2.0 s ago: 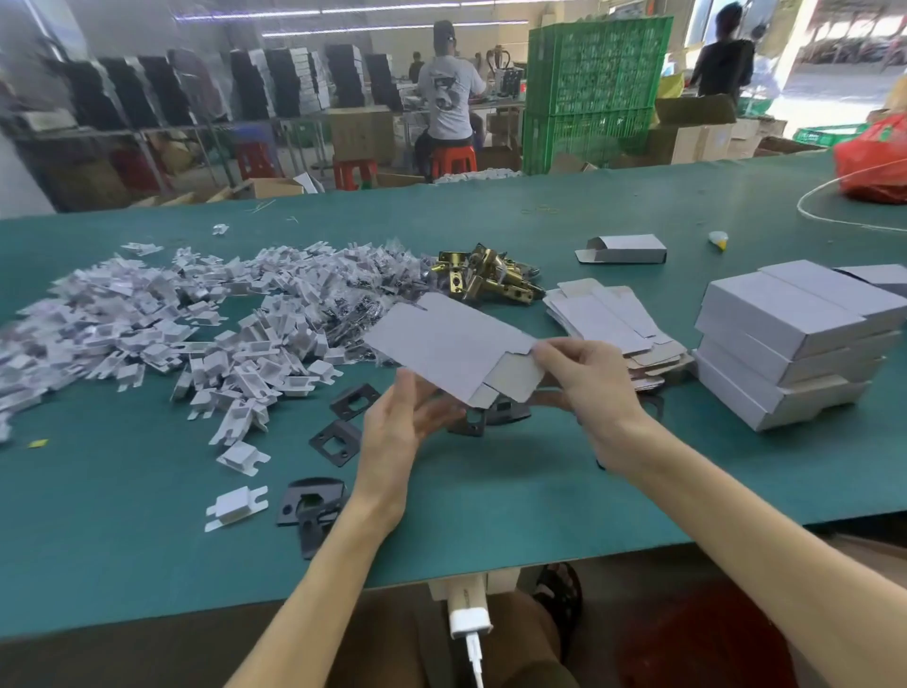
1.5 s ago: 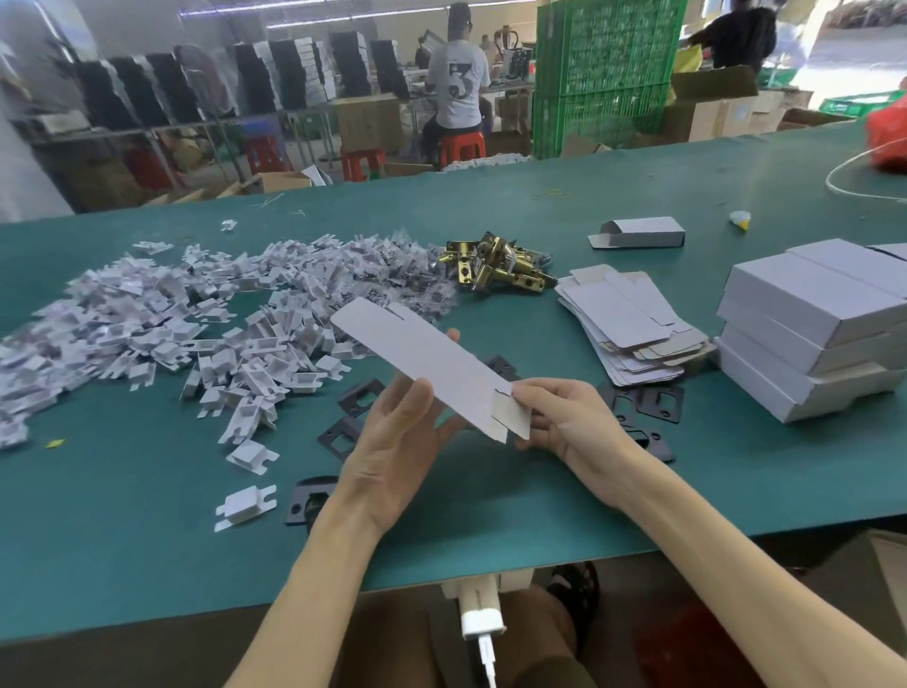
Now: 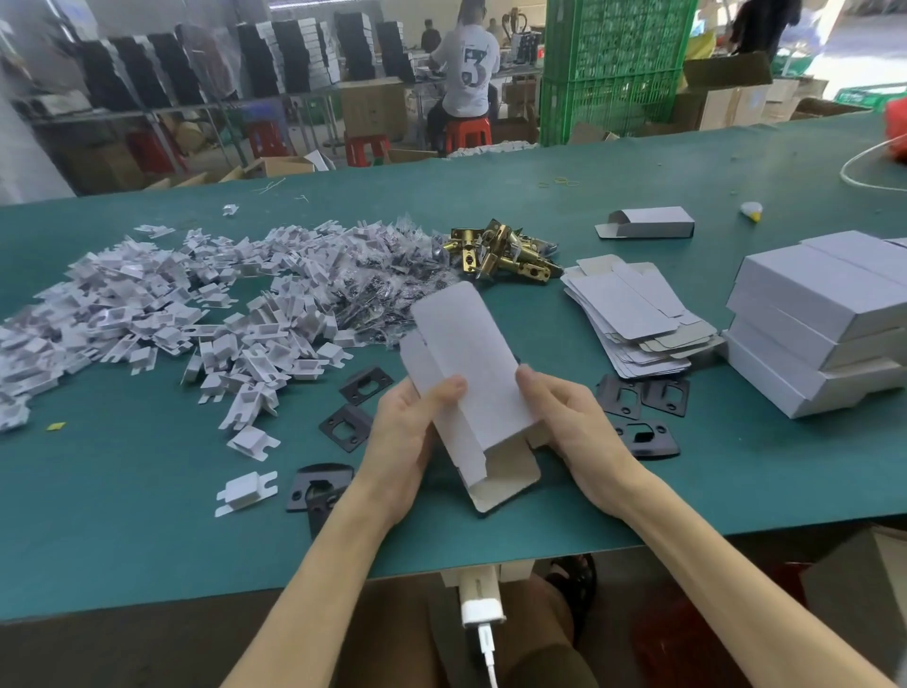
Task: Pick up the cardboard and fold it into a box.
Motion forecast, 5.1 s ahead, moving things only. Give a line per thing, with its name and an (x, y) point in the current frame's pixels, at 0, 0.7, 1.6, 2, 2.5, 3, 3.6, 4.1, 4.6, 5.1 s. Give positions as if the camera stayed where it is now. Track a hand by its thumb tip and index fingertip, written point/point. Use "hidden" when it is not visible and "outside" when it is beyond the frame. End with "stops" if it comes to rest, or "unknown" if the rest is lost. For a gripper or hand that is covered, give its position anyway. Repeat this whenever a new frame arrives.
white cardboard box: (475, 390) (487, 408) (497, 391) (509, 402) (496, 405) (504, 412) (499, 425) (505, 431) (507, 434) (502, 439)
left hand: (462, 378)/(468, 365) (455, 373)/(475, 382) (474, 383)/(489, 392) (485, 393)/(495, 412) (481, 387)/(449, 337) (474, 398)/(465, 359) (471, 382)/(442, 338) (472, 385)/(471, 348) (471, 391)/(470, 350) (458, 383)/(454, 351)
right hand: (516, 366)/(495, 403) (516, 378)/(496, 412) (527, 377)/(500, 397) (540, 359)/(517, 352) (501, 386)/(507, 329) (509, 383)/(518, 341) (498, 396)/(506, 361) (501, 394)/(503, 368) (501, 393)/(499, 371) (495, 391)/(495, 376)

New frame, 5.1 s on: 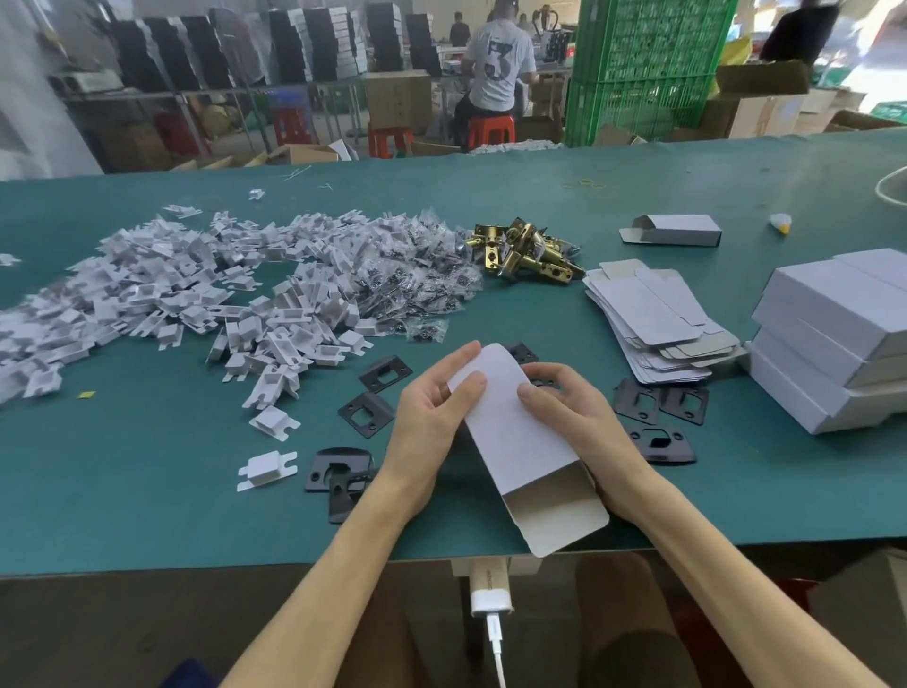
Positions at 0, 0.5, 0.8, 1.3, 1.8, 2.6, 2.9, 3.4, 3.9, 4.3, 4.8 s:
white cardboard box: (520, 436) (494, 409) (492, 406) (481, 358) (508, 363) (512, 379) (523, 373) stops
left hand: (478, 377)/(476, 346) (450, 363)/(450, 346) (459, 358)/(461, 345) (419, 353)/(426, 325) (457, 365)/(451, 330) (462, 377)/(463, 354) (448, 353)/(463, 349) (445, 356)/(479, 357) (428, 357)/(455, 352) (438, 359)/(462, 350) (446, 355)/(465, 342)
right hand: (517, 387)/(516, 373) (520, 392)/(505, 369) (515, 401)/(509, 357) (547, 373)/(535, 360) (593, 344)/(540, 357) (552, 367)/(533, 365) (548, 379)/(531, 372) (535, 385)/(525, 365) (531, 389)/(522, 367) (537, 384)/(526, 366) (533, 390)/(522, 372)

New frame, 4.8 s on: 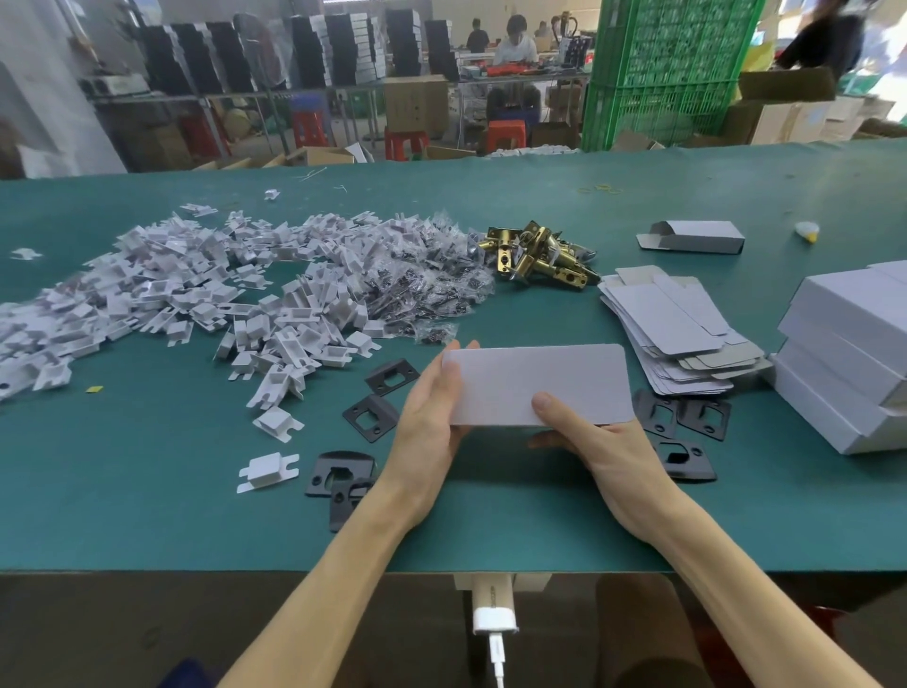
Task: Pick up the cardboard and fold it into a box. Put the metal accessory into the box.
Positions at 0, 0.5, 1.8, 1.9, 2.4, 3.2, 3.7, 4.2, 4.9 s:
white cardboard box: (536, 386) (536, 385) (553, 373) (529, 377) (486, 367) (404, 351) (431, 348) (442, 350) (453, 352)
brass door latch: hidden hidden hidden hidden hidden hidden hidden (533, 247) (520, 275)
left hand: (454, 359)/(474, 346) (483, 380)/(474, 345) (546, 417)/(526, 367) (544, 444)/(543, 393) (494, 382)/(487, 364) (391, 354)/(406, 356) (422, 350)/(433, 347) (433, 351)/(441, 350) (452, 353)/(452, 357)
right hand: (544, 398)/(533, 379) (542, 401)/(534, 379) (549, 394)/(577, 332) (541, 402)/(550, 348) (532, 406)/(534, 372) (450, 341)/(446, 311) (531, 289)/(548, 255) (519, 274)/(548, 220) (512, 279)/(522, 275)

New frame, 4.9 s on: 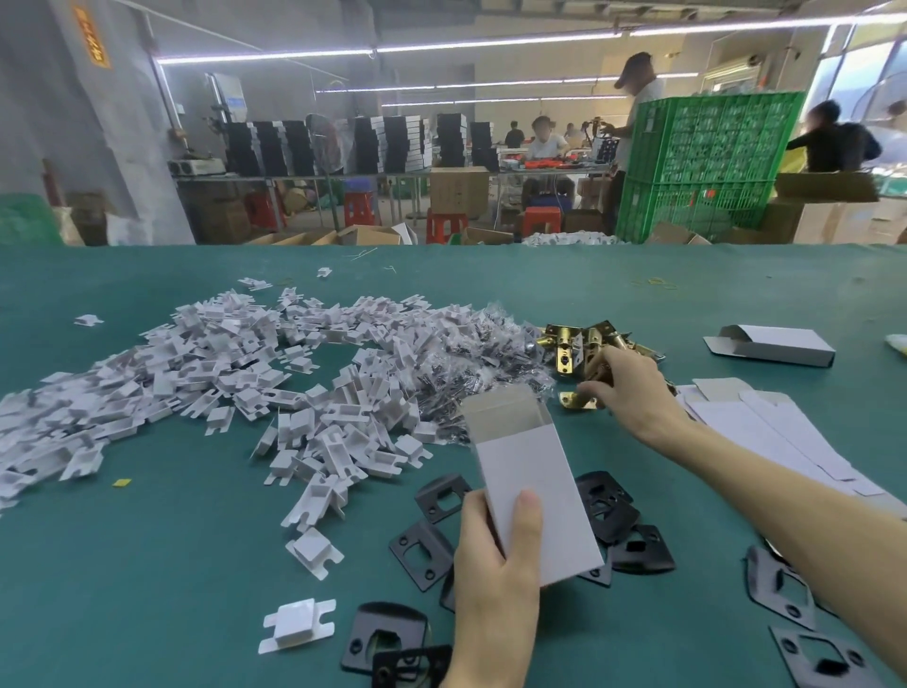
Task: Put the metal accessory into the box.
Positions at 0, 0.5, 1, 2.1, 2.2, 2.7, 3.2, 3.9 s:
white cardboard box: (531, 489) (561, 505) (575, 514) (575, 527) (574, 529) (559, 518) (557, 507) (494, 488)
brass door latch: (590, 383) (608, 346) (602, 418) hidden hidden hidden hidden hidden
left hand: (535, 496)/(527, 492) (574, 515)/(554, 503) (572, 524)/(565, 518) (588, 553)/(580, 525) (589, 554)/(581, 523) (577, 550)/(578, 523) (582, 541)/(574, 528) (487, 485)/(495, 484)
right hand: (579, 387)/(592, 383) (598, 329)/(615, 322) (575, 412)/(594, 380) (600, 503)/(573, 510) (603, 507)/(582, 512) (561, 504)/(568, 502) (558, 504)/(559, 487) (534, 452)/(517, 428)

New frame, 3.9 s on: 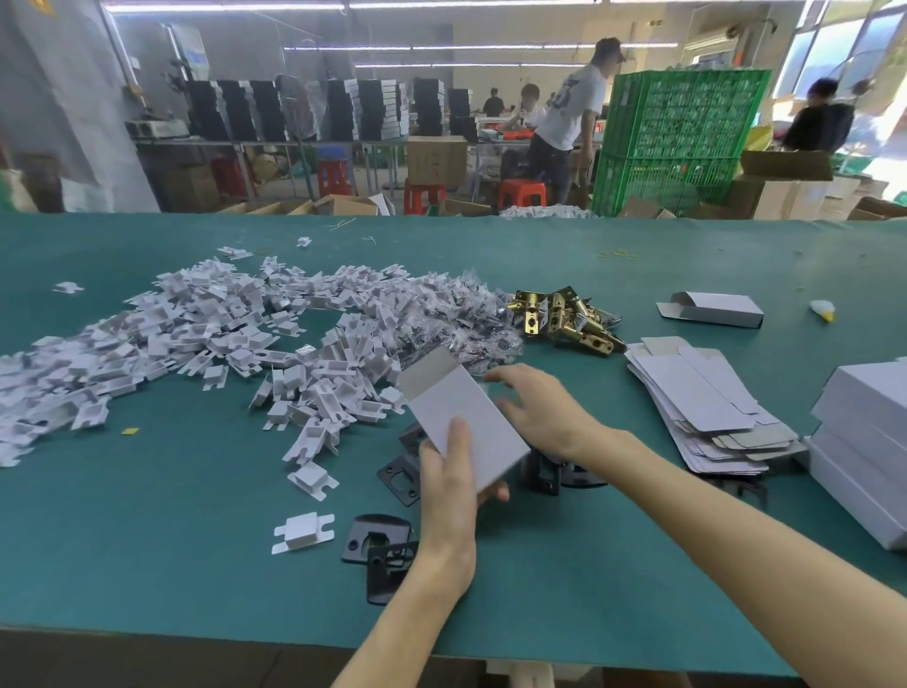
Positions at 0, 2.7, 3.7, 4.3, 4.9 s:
white cardboard box: (465, 423) (499, 432) (514, 436) (522, 414) (522, 422)
black rectangular metal plate: (412, 438) (412, 438) (412, 438) (412, 438) (412, 401)
left hand: (459, 419)/(466, 421) (500, 426)/(488, 441) (521, 435)/(509, 440) (511, 485)/(517, 487) (507, 481)/(509, 480)
right hand: (500, 396)/(487, 377) (422, 330)/(410, 324) (516, 373)/(503, 384) (421, 406)/(399, 408) (434, 427)/(419, 416)

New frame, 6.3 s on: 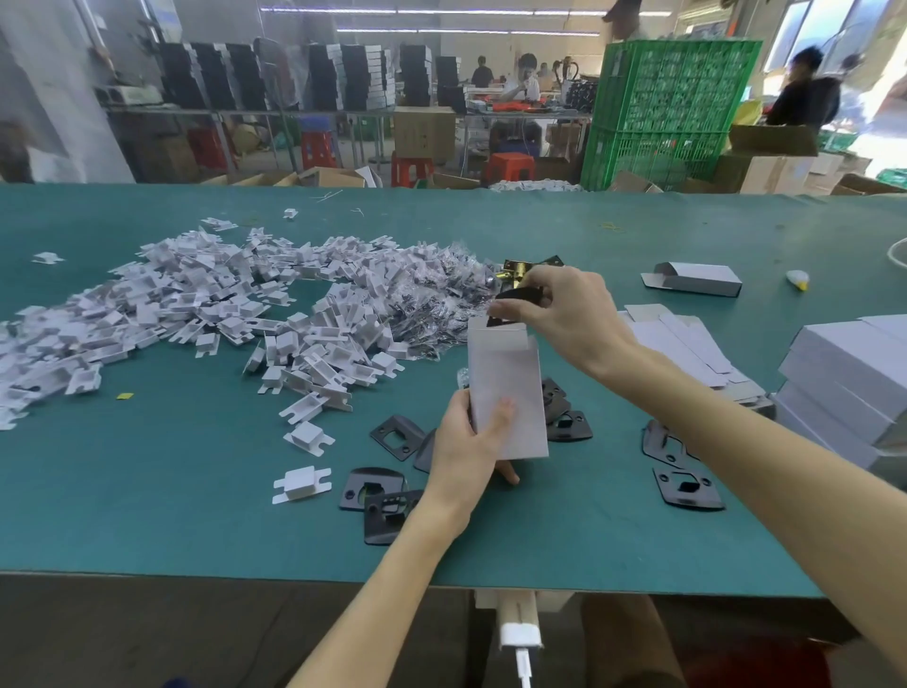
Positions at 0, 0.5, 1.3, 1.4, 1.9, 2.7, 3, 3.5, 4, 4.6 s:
white cardboard box: (507, 390) (511, 396) (523, 403) (523, 402) (514, 394) (470, 373) (472, 367) (484, 378) (483, 379) (509, 398)
black rectangular metal plate: (513, 304) (505, 337) hidden hidden hidden hidden hidden hidden hidden hidden
small clear bag of screws: hidden hidden hidden hidden hidden hidden hidden hidden (523, 297) (520, 343)
left hand: (510, 395)/(503, 401) (517, 396)/(507, 398) (524, 402)/(515, 395) (525, 402)/(514, 396) (522, 398)/(507, 395) (479, 382)/(469, 384) (492, 395)/(455, 389) (495, 397)/(463, 387) (502, 391)/(482, 390) (526, 402)/(505, 402)
right hand: (489, 299)/(521, 313) (495, 332)/(503, 337) (480, 351)/(518, 364) (485, 353)/(526, 367) (520, 279)/(528, 293) (481, 382)/(484, 351) (445, 366)/(459, 342) (471, 355)/(476, 351) (518, 285)/(524, 274) (517, 327)/(500, 324)

